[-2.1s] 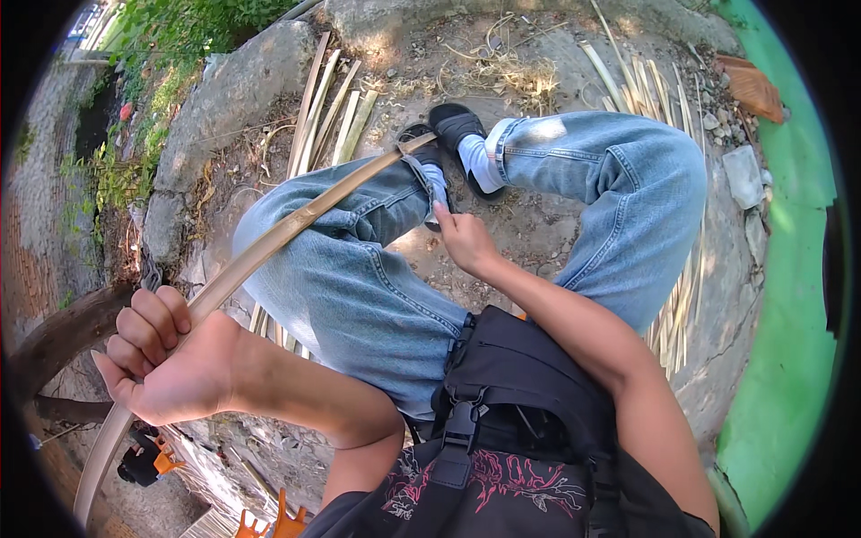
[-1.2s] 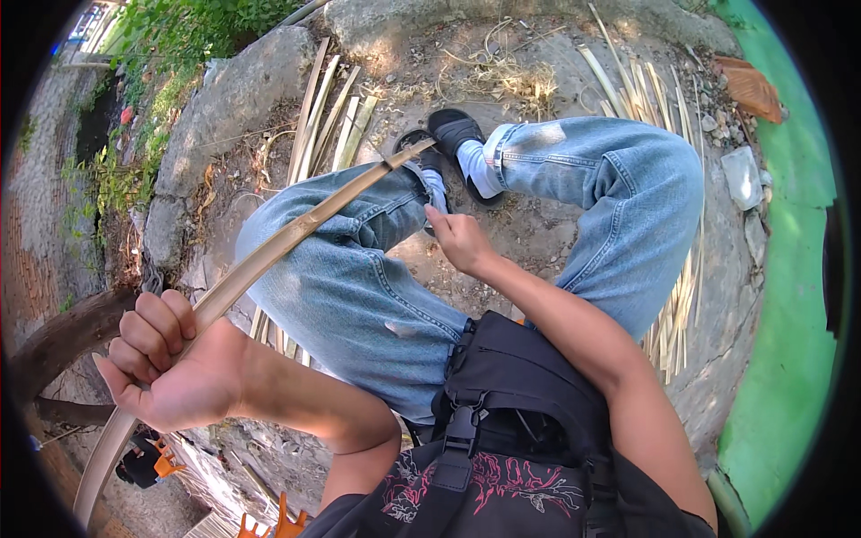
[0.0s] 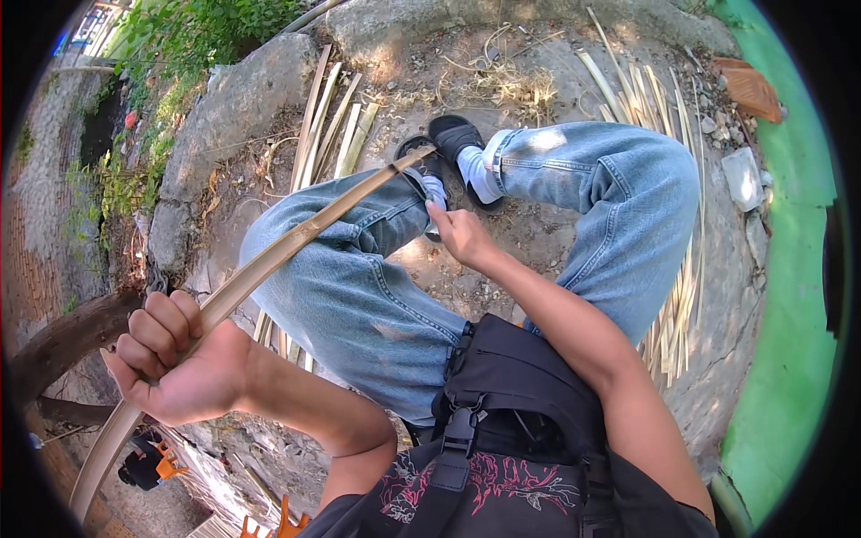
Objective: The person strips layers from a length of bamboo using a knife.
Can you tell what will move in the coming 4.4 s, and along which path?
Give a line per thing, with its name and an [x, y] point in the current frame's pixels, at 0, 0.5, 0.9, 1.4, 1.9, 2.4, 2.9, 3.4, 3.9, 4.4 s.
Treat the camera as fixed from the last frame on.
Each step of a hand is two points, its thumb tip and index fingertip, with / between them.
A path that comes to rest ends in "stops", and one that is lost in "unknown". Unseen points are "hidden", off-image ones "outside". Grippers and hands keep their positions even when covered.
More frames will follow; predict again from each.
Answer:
long bamboo strip: [242, 282] [240, 282] [213, 241] [174, 204] [174, 219] [197, 189] [190, 194] stops
long knife with orange handle: [412, 183] [444, 168] [416, 171] [437, 176] [404, 163] [423, 173] [403, 168] [420, 160] [444, 164] [457, 169]
left hand: [106, 345]/[157, 368] [100, 346]/[158, 363] [66, 258]/[128, 290] [40, 296]/[101, 214] [48, 324]/[107, 258] [40, 320]/[96, 240] [39, 328]/[91, 246] [43, 320]/[95, 240] [35, 310]/[95, 237] [36, 311]/[91, 239]
right hand: [437, 195]/[450, 226] [456, 184]/[469, 212] [432, 183]/[445, 212] [450, 189]/[461, 223] [447, 186]/[463, 221] [447, 198]/[464, 227] [445, 190]/[459, 217] [456, 186]/[471, 211] [468, 185]/[484, 208] [475, 187]/[491, 212]

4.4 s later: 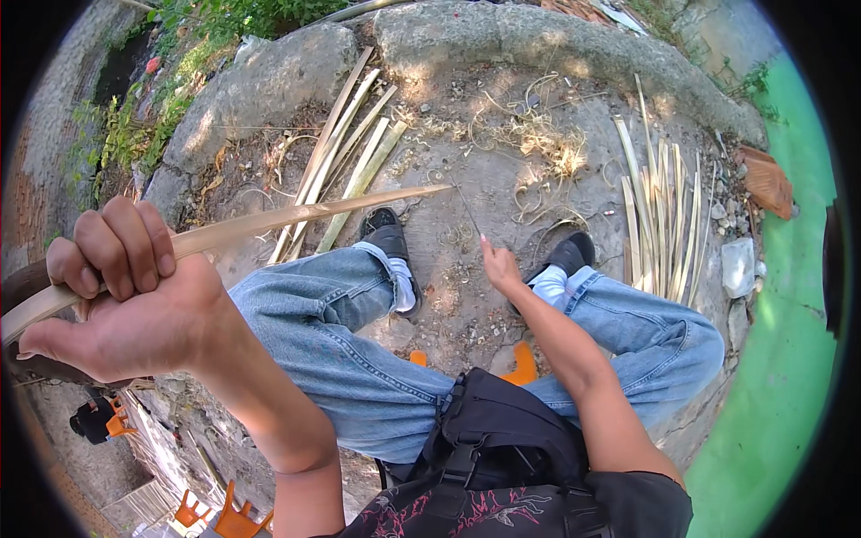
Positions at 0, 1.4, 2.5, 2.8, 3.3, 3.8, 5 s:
long bamboo strip: [209, 237] [215, 231] [235, 241] [257, 239] [236, 229] [221, 232] [290, 221]
long knife with orange handle: [470, 213] [407, 204] [403, 181] [471, 210] [453, 210] [425, 201] [469, 204]
right hand: [484, 235]/[492, 261] [440, 239]/[450, 260] [449, 212]/[466, 241] [486, 222]/[496, 247] [469, 229]/[478, 256] [458, 230]/[468, 255] [478, 221]/[487, 253]

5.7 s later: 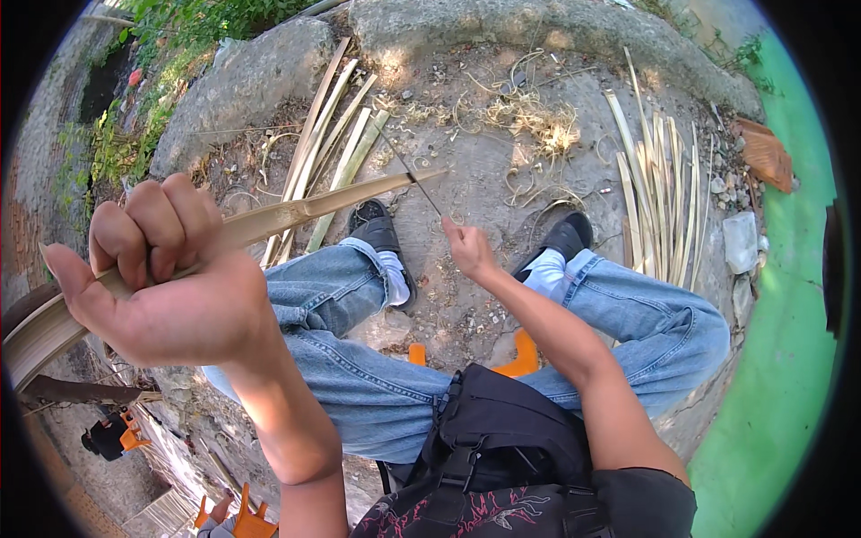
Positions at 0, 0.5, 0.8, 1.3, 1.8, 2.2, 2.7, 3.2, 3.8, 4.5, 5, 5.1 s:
long bamboo strip: [242, 229] [253, 218] [236, 227] [219, 236] [210, 239] [233, 229] [266, 225] [261, 213] [245, 205] [244, 204] [246, 222] [247, 220]
long knife with orange handle: [418, 184] [452, 195] [451, 201] [471, 199] [478, 196] [504, 184] [513, 204] [450, 189] [481, 202] [451, 192] [443, 195] [404, 191]
left hand: [58, 248]/[135, 278] [62, 231]/[139, 268] [64, 228]/[134, 266] [61, 244]/[116, 277] [56, 246]/[116, 277] [64, 244]/[135, 266] [47, 318]/[146, 259] [50, 359]/[148, 240] [43, 316]/[137, 230] [59, 307]/[139, 240] [64, 336]/[150, 276] [59, 350]/[145, 279]
right hand: [446, 216]/[458, 243] [464, 218]/[478, 244] [473, 221]/[484, 248] [484, 216]/[498, 239] [493, 205]/[497, 240] [515, 201]/[523, 233] [516, 234]/[534, 249] [481, 223]/[490, 258] [498, 228]/[499, 261] [474, 228]/[481, 259] [465, 236]/[474, 269] [452, 241]/[458, 275]

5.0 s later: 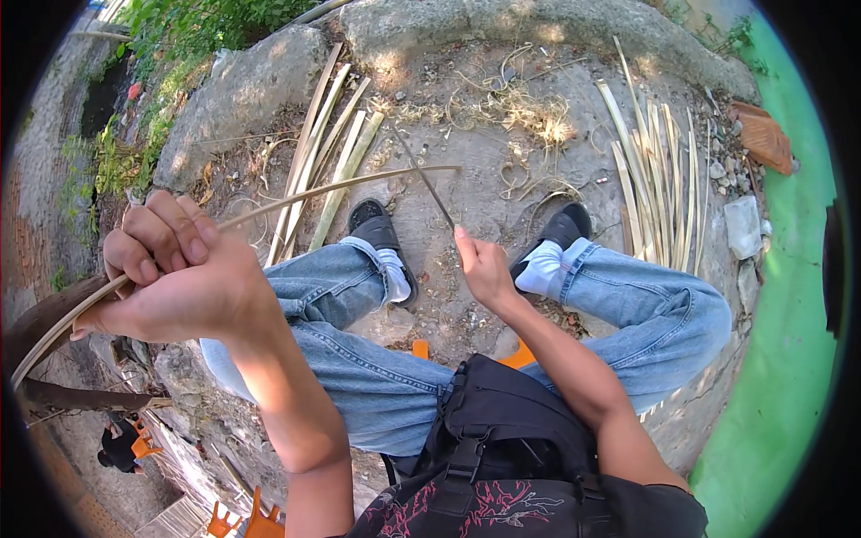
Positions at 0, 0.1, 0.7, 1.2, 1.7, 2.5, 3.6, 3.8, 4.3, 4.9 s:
long bamboo strip: [234, 221] [235, 219] [235, 226] [232, 230] [241, 233] [252, 228] [240, 221] [240, 225] [230, 225] [230, 217]
long knife with orange handle: [432, 190] [393, 187] [423, 193] [384, 198] [405, 193] [421, 185] [437, 197] [467, 203] [433, 192] [460, 189]
left hand: [71, 328]/[149, 272] [67, 340]/[145, 274] [73, 327]/[147, 268] [73, 345]/[150, 283] [78, 338]/[156, 289] [79, 333]/[166, 288] [81, 330]/[154, 268] [79, 320]/[153, 265] [72, 328]/[143, 270] [72, 323]/[149, 263]
right hand: [456, 228]/[468, 261] [441, 234]/[451, 267] [453, 236]/[465, 268] [427, 254]/[437, 288] [443, 248]/[458, 283] [450, 232]/[466, 267] [458, 229]/[466, 256] [476, 219]/[486, 252] [465, 218]/[476, 247] [482, 212]/[489, 240]

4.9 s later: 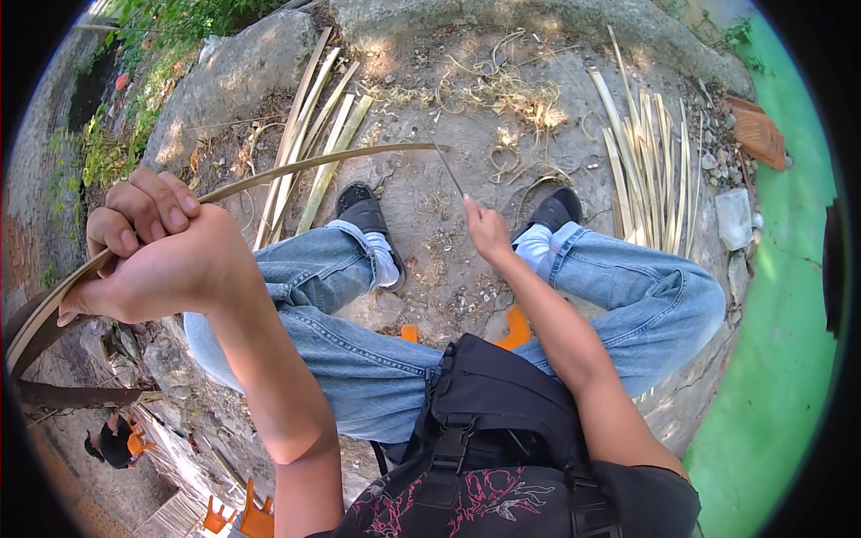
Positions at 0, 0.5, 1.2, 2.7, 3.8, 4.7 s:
long bamboo strip: [217, 195] [223, 194] [204, 200] [59, 218] [84, 265] [100, 280]
long knife with orange handle: [451, 175] [480, 197] [436, 163] [447, 164] [391, 190] [365, 220]
left hand: [56, 310]/[133, 244] [62, 314]/[133, 233] [69, 317]/[130, 226] [74, 218]/[130, 147] [77, 216]/[164, 229] [86, 226]/[175, 242]
right hand: [473, 198]/[479, 226] [484, 203]/[491, 226] [459, 195]/[465, 221] [490, 198]/[484, 240] [458, 252]/[462, 287] [439, 282]/[454, 312]

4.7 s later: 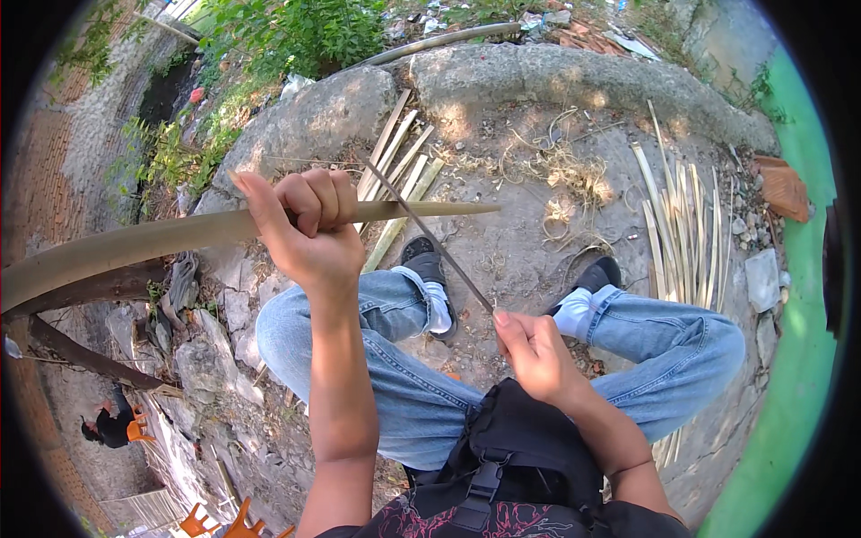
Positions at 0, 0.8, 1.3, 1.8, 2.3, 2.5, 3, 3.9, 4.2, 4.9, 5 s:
long bamboo strip: [222, 227] [219, 218] [218, 213] [223, 208] [222, 206] [228, 206] [211, 210] [244, 229] [168, 278] [231, 248] [234, 243]
long knife with orange handle: [441, 250] [437, 246] [443, 247] [500, 230] [504, 221] [515, 225] [509, 216] [464, 220] [453, 222] [441, 242] [486, 232]
right hand: [498, 306]/[504, 338] [494, 304]/[503, 335] [500, 299]/[509, 330] [525, 257]/[538, 289] [527, 244]/[545, 273] [532, 238]/[548, 265] [534, 236]/[548, 263] [504, 259]/[515, 298] [503, 282]/[512, 319] [497, 288]/[507, 318] [507, 267]/[518, 299]

